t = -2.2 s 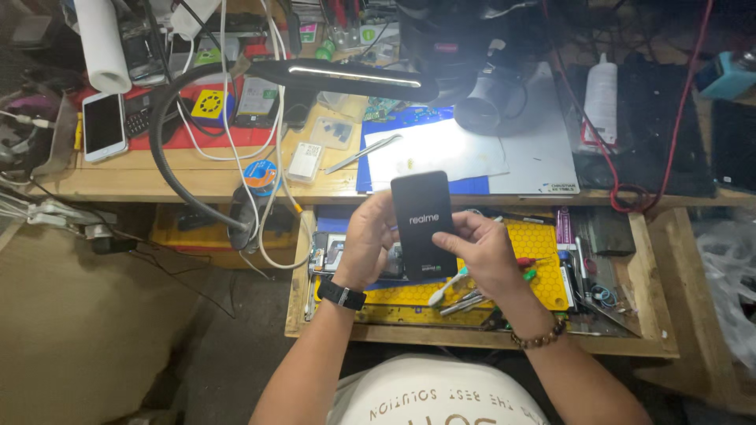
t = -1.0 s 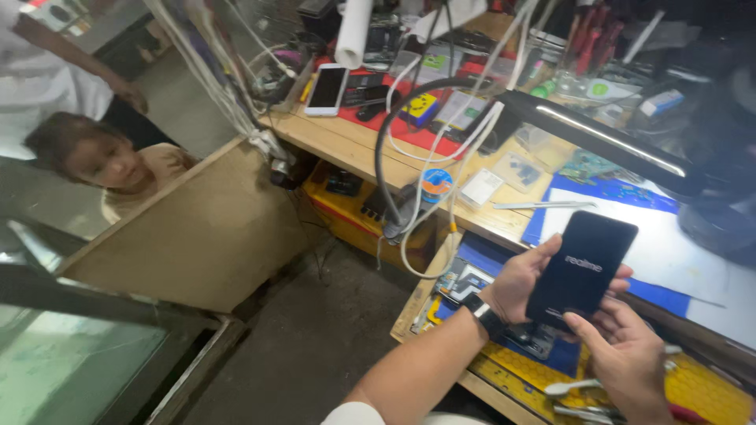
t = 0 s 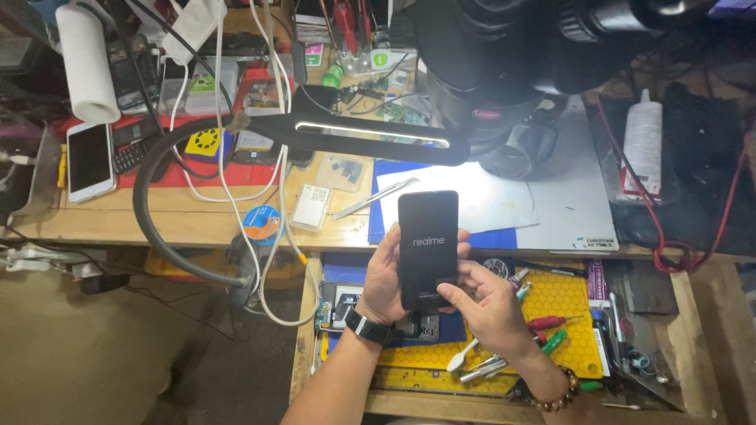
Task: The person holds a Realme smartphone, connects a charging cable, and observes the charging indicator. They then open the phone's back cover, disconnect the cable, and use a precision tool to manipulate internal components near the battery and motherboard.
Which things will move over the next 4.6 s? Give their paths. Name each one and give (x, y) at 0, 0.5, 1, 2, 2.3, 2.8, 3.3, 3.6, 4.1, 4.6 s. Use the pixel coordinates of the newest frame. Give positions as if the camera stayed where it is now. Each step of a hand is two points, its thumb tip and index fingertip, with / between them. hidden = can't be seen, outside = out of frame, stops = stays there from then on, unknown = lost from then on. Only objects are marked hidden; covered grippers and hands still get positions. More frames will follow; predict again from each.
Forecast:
right hand: (444, 289)/(436, 269) (440, 292)/(434, 272) (444, 287)/(436, 273) (450, 229)/(475, 194) (426, 230)/(471, 172) (466, 194)/(463, 187) (482, 232)/(486, 230) (473, 239)/(480, 237) stops

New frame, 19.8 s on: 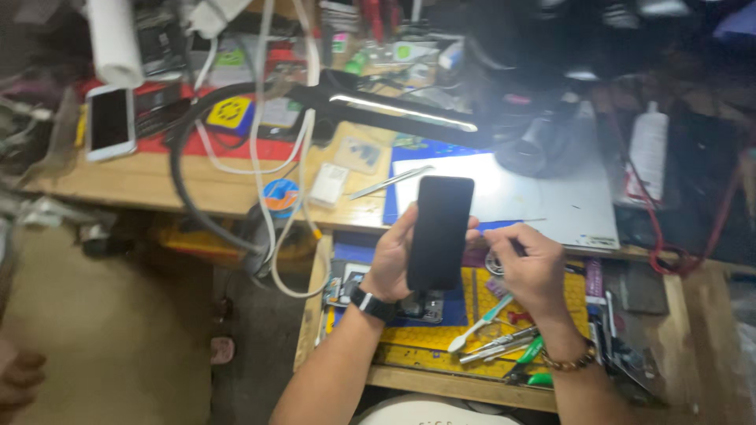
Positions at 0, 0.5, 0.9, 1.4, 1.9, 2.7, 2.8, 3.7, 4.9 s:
black Realme smartphone: (439, 234) (442, 244) (451, 241) (442, 240) (443, 240) (434, 303) (435, 289) (416, 254) (406, 242)
white charging cable: (256, 177) (256, 177) (256, 177) (269, 189) (317, 189) (359, 179) (359, 179) (396, 178) (350, 194)
left hand: (413, 202)/(462, 202) (406, 227)/(432, 227) (273, 283)/(298, 276) (286, 282)/(286, 273) (265, 377)/(268, 361) (438, 308)/(444, 297) (438, 292)/(443, 284) (408, 246)/(419, 244) (400, 238)/(406, 226)
right hand: (488, 233)/(487, 233) (452, 259)/(449, 244) (456, 262)/(456, 250) (448, 257)/(448, 243) (449, 256)/(450, 242) (455, 334)/(461, 298) (465, 384)/(466, 315) (580, 289)/(584, 271) (446, 300)/(454, 289)

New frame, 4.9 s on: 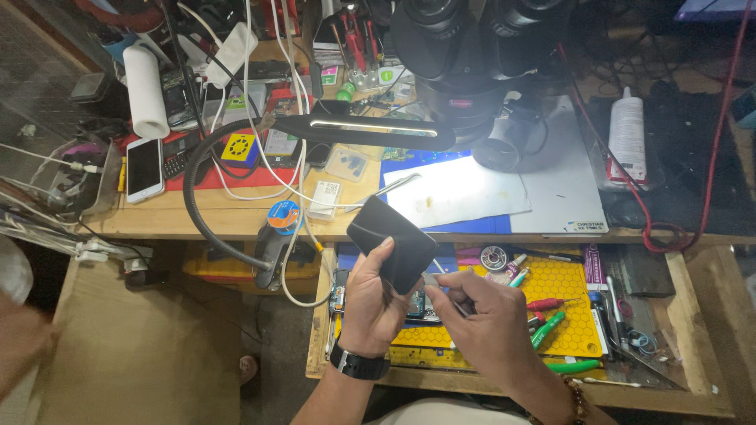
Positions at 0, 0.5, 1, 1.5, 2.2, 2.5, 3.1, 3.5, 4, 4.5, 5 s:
black Realme smartphone: (392, 244) (377, 237) (376, 237) (383, 233) (443, 226) (455, 226) (438, 234) stops
white charging cable: (337, 205) (306, 196) (318, 244) (322, 240) (335, 252) (340, 264) (338, 260) (339, 262) (338, 267) (333, 257) (332, 256)
left hand: (385, 240)/(391, 230) (377, 240)/(379, 228) (379, 242)/(378, 227) (394, 247)/(386, 225) (449, 242)/(448, 211) (430, 222)/(445, 214) (405, 220)/(462, 224) (407, 218)/(461, 224) (397, 217)/(451, 214) (401, 213)/(460, 219) (402, 215)/(456, 214)
right hand: (431, 294)/(438, 283) (434, 296)/(441, 286) (444, 287)/(431, 297) (449, 292)/(435, 300) (462, 251)/(454, 241) (470, 252)/(465, 244) (457, 261)/(448, 243) (458, 259)/(447, 244) (444, 307)/(445, 302) (441, 300)/(441, 294) (443, 307)/(442, 293)

